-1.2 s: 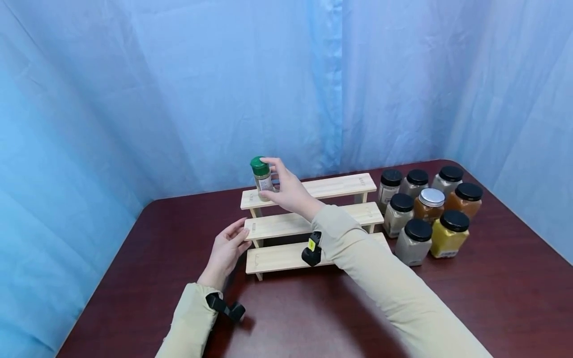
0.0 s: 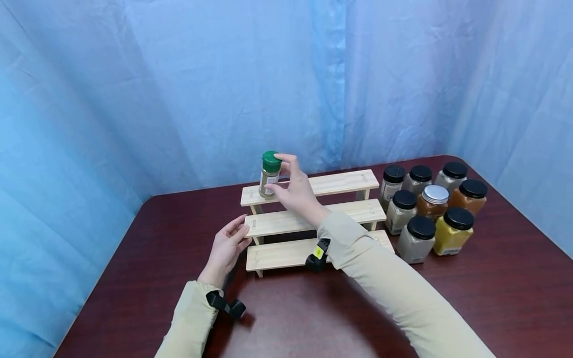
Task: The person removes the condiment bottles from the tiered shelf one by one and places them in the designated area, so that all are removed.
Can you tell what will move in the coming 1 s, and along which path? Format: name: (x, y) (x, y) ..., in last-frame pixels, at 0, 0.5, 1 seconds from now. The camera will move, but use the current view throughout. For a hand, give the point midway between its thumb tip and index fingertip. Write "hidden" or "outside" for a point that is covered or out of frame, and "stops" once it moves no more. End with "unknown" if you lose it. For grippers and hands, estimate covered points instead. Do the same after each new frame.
green-capped spice bottle: (270, 174) (281, 189) (315, 203)
right hand: (275, 170) (290, 186) (326, 201)

